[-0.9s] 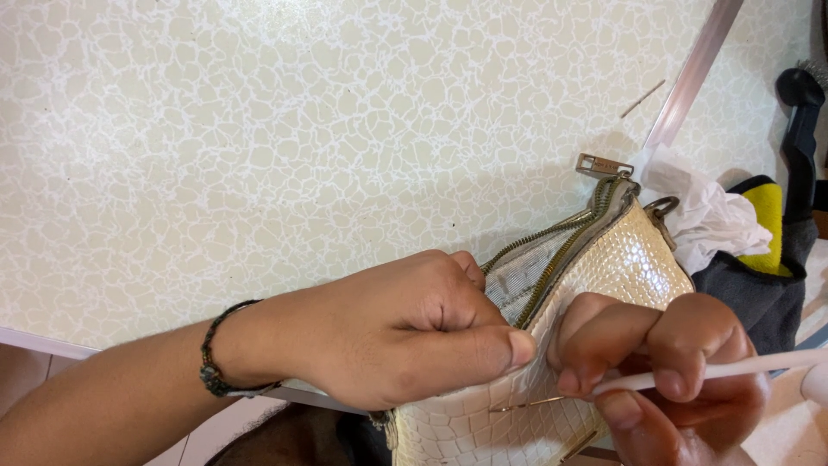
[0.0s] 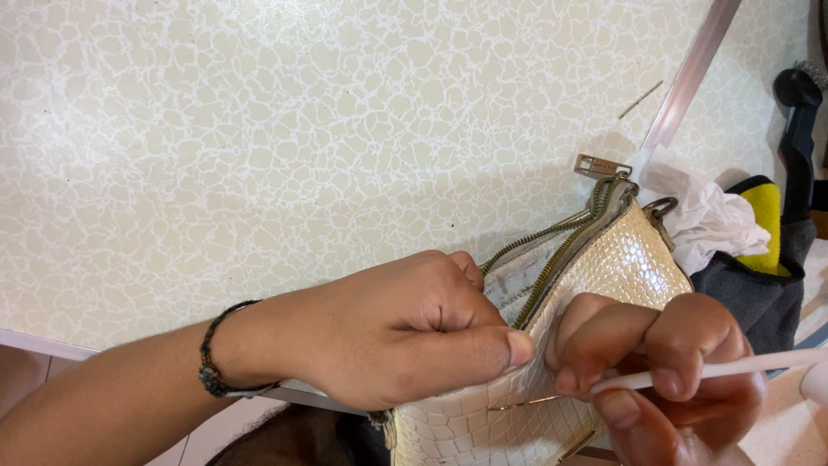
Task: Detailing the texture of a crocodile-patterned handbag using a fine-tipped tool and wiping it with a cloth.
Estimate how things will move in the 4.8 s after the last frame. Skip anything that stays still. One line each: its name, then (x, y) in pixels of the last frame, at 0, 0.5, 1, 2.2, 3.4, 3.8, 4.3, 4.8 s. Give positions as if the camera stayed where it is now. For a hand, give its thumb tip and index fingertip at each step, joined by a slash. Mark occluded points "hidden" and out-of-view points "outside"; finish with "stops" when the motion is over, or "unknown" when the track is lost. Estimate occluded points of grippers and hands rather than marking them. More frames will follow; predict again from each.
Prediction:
right hand: (617, 396)/(669, 387) (616, 397)/(669, 388) (620, 406)/(669, 391) (615, 407)/(657, 396) (614, 402)/(652, 395) stops

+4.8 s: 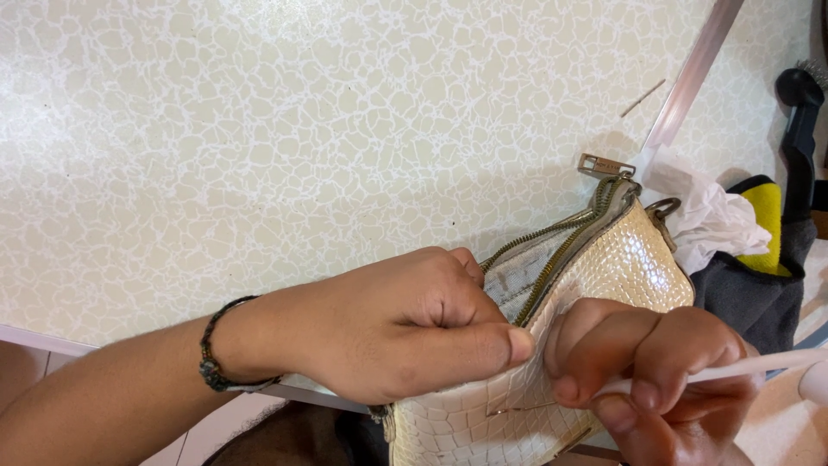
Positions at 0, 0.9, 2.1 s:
white-handled tool with fine metal tip: (705, 374) (712, 367) (680, 414)
right hand: (613, 405)/(651, 399) (625, 402)/(654, 390) (573, 413)/(616, 416)

